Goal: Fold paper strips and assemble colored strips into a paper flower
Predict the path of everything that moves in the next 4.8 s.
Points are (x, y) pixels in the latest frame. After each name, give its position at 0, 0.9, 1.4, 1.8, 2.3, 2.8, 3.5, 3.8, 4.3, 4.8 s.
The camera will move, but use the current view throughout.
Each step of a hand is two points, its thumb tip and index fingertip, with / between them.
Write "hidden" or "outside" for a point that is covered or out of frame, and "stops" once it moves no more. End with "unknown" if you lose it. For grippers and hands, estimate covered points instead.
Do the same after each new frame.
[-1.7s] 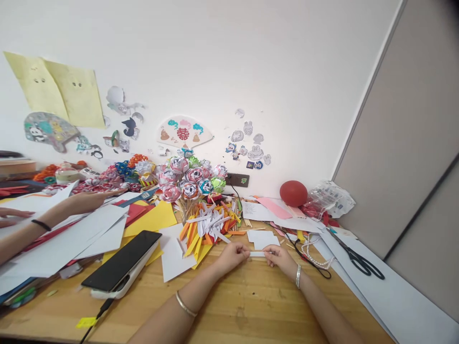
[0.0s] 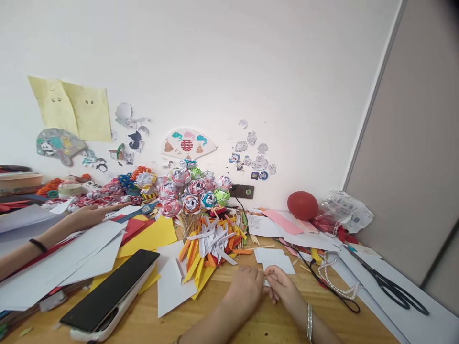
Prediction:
narrow folded white paper strip: (266, 282) (261, 276) (255, 274) (255, 273) (254, 273) (209, 225) hidden hidden hidden hidden
small white paper sheet: (278, 262) (278, 262) (278, 262) (278, 262) (278, 262) (278, 262) (272, 265) (271, 266) (273, 291) (276, 292)
left hand: (264, 286)/(261, 282) (251, 276)/(251, 282) (244, 271)/(245, 276) (243, 270)/(244, 277) (244, 271)/(243, 280) (216, 236)/(221, 227) (244, 251)/(248, 248) (263, 274)/(269, 273) (259, 288)/(263, 290) (279, 325)/(286, 320)
right hand: (266, 273)/(264, 278) (268, 277)/(267, 286) (269, 276)/(267, 284) (269, 276)/(267, 284) (268, 276)/(265, 283) (272, 271)/(265, 269) unknown

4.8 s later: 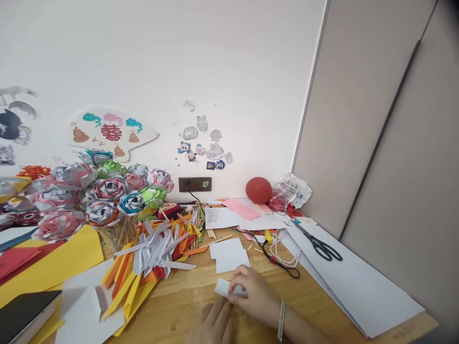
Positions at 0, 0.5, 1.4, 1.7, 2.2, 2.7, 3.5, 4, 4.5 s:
small white paper sheet: (228, 289) (227, 288) (230, 287) (232, 287) (235, 288) (235, 288) (216, 290) (210, 282) (209, 276)
left hand: (227, 326)/(236, 316) (229, 327)/(236, 298) (228, 329)/(237, 292) (229, 331)/(237, 294) (224, 327)/(232, 295) (203, 317)/(226, 291) unknown
right hand: (231, 300)/(229, 294) (232, 290)/(229, 285) (233, 288)/(233, 287) (236, 292)/(240, 283) (253, 299)/(255, 286) (254, 298)/(254, 289) (219, 300)/(220, 283) (218, 284)/(218, 282) (225, 271)/(224, 276)

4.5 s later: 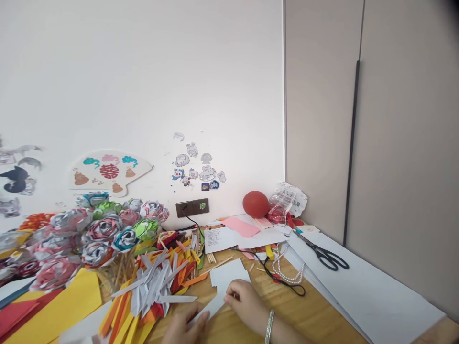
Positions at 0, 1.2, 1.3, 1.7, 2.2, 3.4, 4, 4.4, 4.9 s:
small white paper sheet: (211, 307) (199, 298) (201, 299) (206, 302) (208, 304) (209, 300) (211, 300) (209, 302) (204, 298)
left hand: (210, 308)/(204, 329) (211, 306)/(210, 317) (211, 308)/(210, 319) (212, 312)/(212, 319) (216, 318)/(218, 326) (222, 328)/(219, 322) (220, 328)/(219, 324) (223, 329)/(218, 326) (222, 323)/(217, 318)
right hand: (227, 299)/(227, 304) (212, 323)/(208, 324) (211, 326)/(209, 329) (217, 325)/(217, 322) (216, 320)/(217, 314) (216, 321)/(216, 315) (219, 319)/(218, 312) (220, 321)/(217, 314) (218, 309)/(218, 297)

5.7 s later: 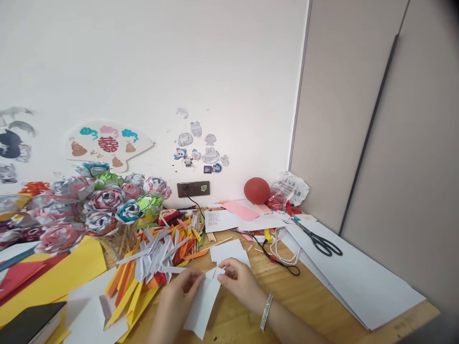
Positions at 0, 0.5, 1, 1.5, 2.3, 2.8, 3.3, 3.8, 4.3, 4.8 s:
small white paper sheet: (203, 302) (213, 306) (220, 305) (223, 305) (225, 306) (226, 309) (226, 309) (227, 308) (230, 316) (230, 318)
left hand: (204, 277)/(204, 283) (215, 278)/(210, 293) (213, 276)/(208, 292) (213, 278)/(209, 291) (213, 281)/(208, 294) (217, 291)/(210, 297) (215, 287)/(208, 300) (213, 286)/(208, 301) (219, 290)/(214, 305) (222, 293)/(213, 307)
right hand: (218, 279)/(216, 274) (216, 280)/(215, 282) (219, 282)/(218, 290) (219, 281)/(210, 274) (219, 280)/(210, 279) (220, 285)/(209, 283) (218, 286)/(209, 284) (219, 286)/(210, 290) (218, 290)/(218, 295) (218, 291)/(220, 297)

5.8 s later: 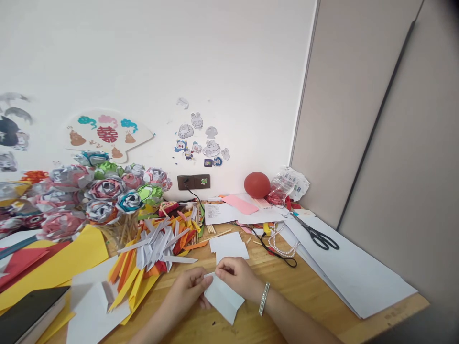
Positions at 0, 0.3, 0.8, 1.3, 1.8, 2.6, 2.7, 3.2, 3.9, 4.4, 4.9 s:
small white paper sheet: (223, 298) (206, 267) (204, 260) (202, 273) (205, 274) (209, 275) (210, 271) (208, 267) (211, 266) (210, 264) (213, 271)
left hand: (216, 275)/(211, 290) (200, 258)/(194, 270) (209, 263)/(210, 283) (209, 275)/(208, 292) (210, 270)/(206, 297) (214, 272)/(217, 297) (219, 282)/(219, 297) (220, 287)/(218, 287) (220, 285)/(218, 283) (219, 282)/(215, 283) (207, 268)/(200, 277)
right hand: (217, 272)/(218, 279) (221, 264)/(224, 279) (219, 261)/(224, 279) (218, 290)/(210, 277) (215, 295)/(209, 291) (213, 284)/(217, 280) (214, 284)/(217, 279) (214, 285)/(214, 277) (217, 283)/(215, 274) (218, 270)/(218, 266) (221, 268)/(221, 272)

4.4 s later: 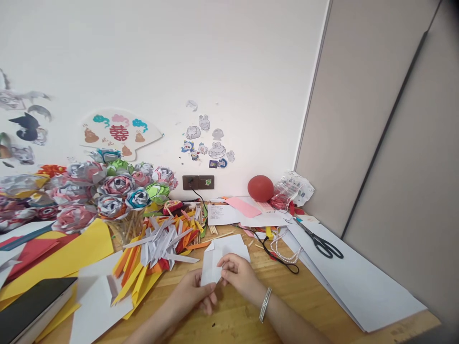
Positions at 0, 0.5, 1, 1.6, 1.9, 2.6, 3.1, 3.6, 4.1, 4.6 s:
small white paper sheet: (212, 265) (215, 272) (220, 296) (222, 296) (224, 297) (225, 300) stops
left hand: (221, 284)/(217, 284) (209, 269)/(202, 277) (214, 273)/(207, 285) (216, 274)/(212, 288) (217, 274)/(212, 288) (219, 274)/(214, 290) (221, 276)/(212, 292) stops
right hand: (220, 271)/(220, 267) (223, 270)/(223, 273) (220, 277)/(217, 272) (223, 275)/(214, 278) (223, 278)/(214, 284) (218, 277)/(221, 284) (217, 277)/(219, 284) (217, 278)/(220, 283) stops

